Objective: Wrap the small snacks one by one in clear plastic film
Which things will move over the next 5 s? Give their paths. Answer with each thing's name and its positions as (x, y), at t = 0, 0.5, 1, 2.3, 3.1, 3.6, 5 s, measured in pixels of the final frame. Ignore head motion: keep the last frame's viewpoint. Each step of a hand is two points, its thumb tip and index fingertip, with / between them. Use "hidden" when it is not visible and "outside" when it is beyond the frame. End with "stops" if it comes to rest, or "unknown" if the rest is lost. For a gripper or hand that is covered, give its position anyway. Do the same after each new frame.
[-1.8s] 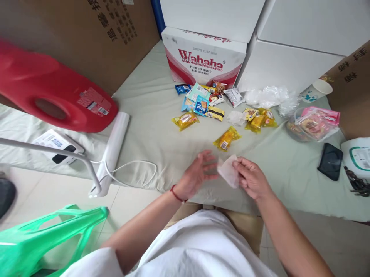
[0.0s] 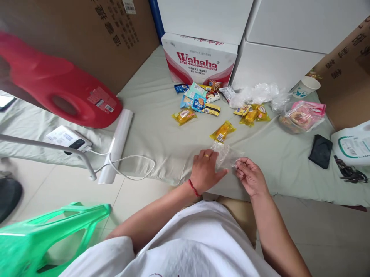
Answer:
clear plastic film sheet: (225, 156) (225, 161) (222, 155) (210, 161) (212, 152) (215, 167) (214, 165)
left hand: (223, 166)/(218, 161) (199, 147)/(195, 152) (205, 160)/(196, 147) (196, 152)/(193, 152) (198, 154)/(192, 149) (192, 164)/(187, 153) (184, 151)/(186, 155)
right hand: (237, 163)/(238, 162) (254, 160)/(257, 161) (215, 159)/(214, 161) (212, 155)/(215, 161) (210, 158)/(208, 157) (222, 143)/(224, 145) (220, 181)/(212, 174)

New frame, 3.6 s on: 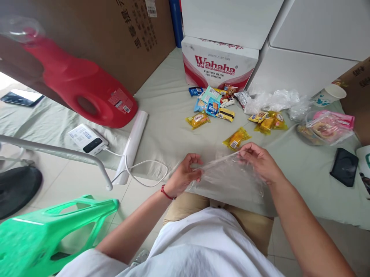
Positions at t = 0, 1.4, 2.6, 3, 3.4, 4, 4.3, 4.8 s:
clear plastic film sheet: (230, 177) (227, 173) (228, 168) (233, 172) (227, 169) (226, 172) (226, 170) (229, 171)
mint green snack packet: (210, 95) (210, 95) (210, 88) (225, 161) (223, 170) stops
light blue snack packet: (201, 106) (201, 106) (201, 106) (201, 106) (199, 107) (218, 146) (219, 161) (223, 167)
left hand: (206, 172)/(200, 159) (196, 156)/(199, 160) (211, 154)/(213, 143) (211, 154)/(214, 143) (210, 155)/(213, 143) (210, 155)/(214, 144) (208, 153)/(213, 143) (208, 152)/(211, 142)
right hand: (240, 153)/(241, 154) (233, 191)/(225, 183) (214, 81)/(215, 83) (228, 150)/(230, 157) (202, 106)/(204, 101) (221, 147)/(220, 137) (219, 174)/(211, 153) (223, 176)/(219, 158)

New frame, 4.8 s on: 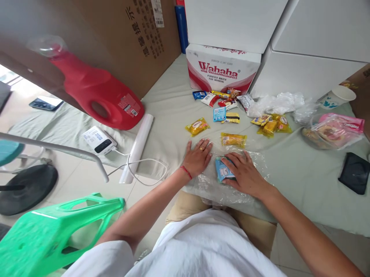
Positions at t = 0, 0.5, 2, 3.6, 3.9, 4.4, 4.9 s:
clear plastic film sheet: (230, 174) (231, 172) (235, 163) (229, 173) (229, 172) (235, 174) (237, 171)
mint green snack packet: (223, 178) (223, 178) (233, 178) (223, 182) (224, 181) (227, 179) (230, 177)
light blue snack packet: (224, 169) (229, 168) (231, 167) (227, 170) (226, 169) (231, 166) (231, 169)
left hand: (210, 154)/(213, 145) (208, 204)/(211, 201) (227, 163)/(230, 162) (196, 148)/(197, 151) (206, 174)/(202, 175) (224, 164)/(226, 168) (229, 166)/(217, 161)
right hand: (224, 179)/(220, 160) (253, 204)/(249, 192) (227, 140)/(230, 134) (234, 186)/(228, 188) (231, 187)/(230, 187) (237, 195)/(228, 186) (254, 167)/(257, 167)

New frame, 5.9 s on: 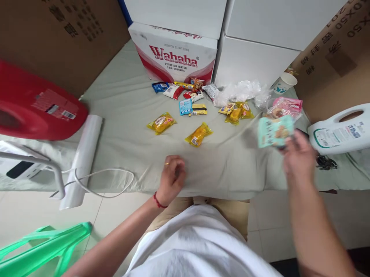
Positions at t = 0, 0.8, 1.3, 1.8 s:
clear plastic film sheet: (275, 132) (283, 113) (288, 101) (306, 89)
mint green snack packet: (275, 132) (283, 112) (288, 101) (306, 88)
film-wrapped pink snack packet: (286, 109) (286, 109) (275, 102) (290, 91)
film-wrapped brown snack: (269, 120) (269, 120) (266, 114) (281, 102)
left hand: (184, 170)/(186, 167) (187, 175)/(192, 174) stops

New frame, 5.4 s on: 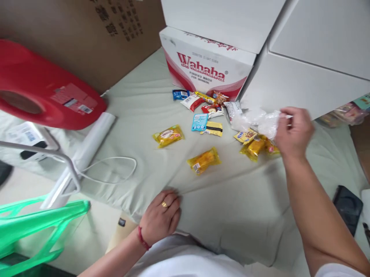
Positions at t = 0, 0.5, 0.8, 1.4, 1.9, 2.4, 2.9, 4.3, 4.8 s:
clear plastic film sheet: (272, 123) (213, 145) (195, 168) (186, 160) (195, 175) (204, 182) (194, 187) stops
left hand: (177, 205)/(183, 203) (178, 211)/(179, 214) (171, 176)/(176, 162) (177, 153)/(178, 160) (164, 148)/(182, 148) (191, 177)/(192, 177) (183, 174)/(187, 174) (159, 175)/(161, 173) (158, 176)/(160, 173)
right hand: (280, 117)/(279, 109) (221, 148)/(225, 145) (201, 167)/(203, 160) (192, 173)/(188, 170) (207, 167)/(213, 167) (216, 175)/(220, 176) (205, 189)/(206, 187) (326, 120)/(329, 116) unknown

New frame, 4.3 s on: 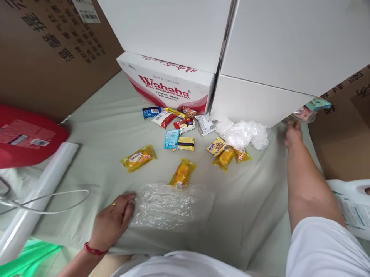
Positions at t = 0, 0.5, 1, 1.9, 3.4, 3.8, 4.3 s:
yellow wrapped cake: (183, 174) (183, 174) (183, 174) (183, 174) (183, 174) (182, 180) (249, 187)
clear plastic film sheet: (172, 206) (171, 206) (174, 210) (166, 227) (172, 216) (176, 210) (177, 204)
left hand: (130, 203)/(134, 199) (128, 203)/(133, 199) (129, 202)/(132, 203) (109, 226)/(106, 202) (118, 222)/(126, 219) (162, 201)/(170, 185) (171, 192)/(175, 176)

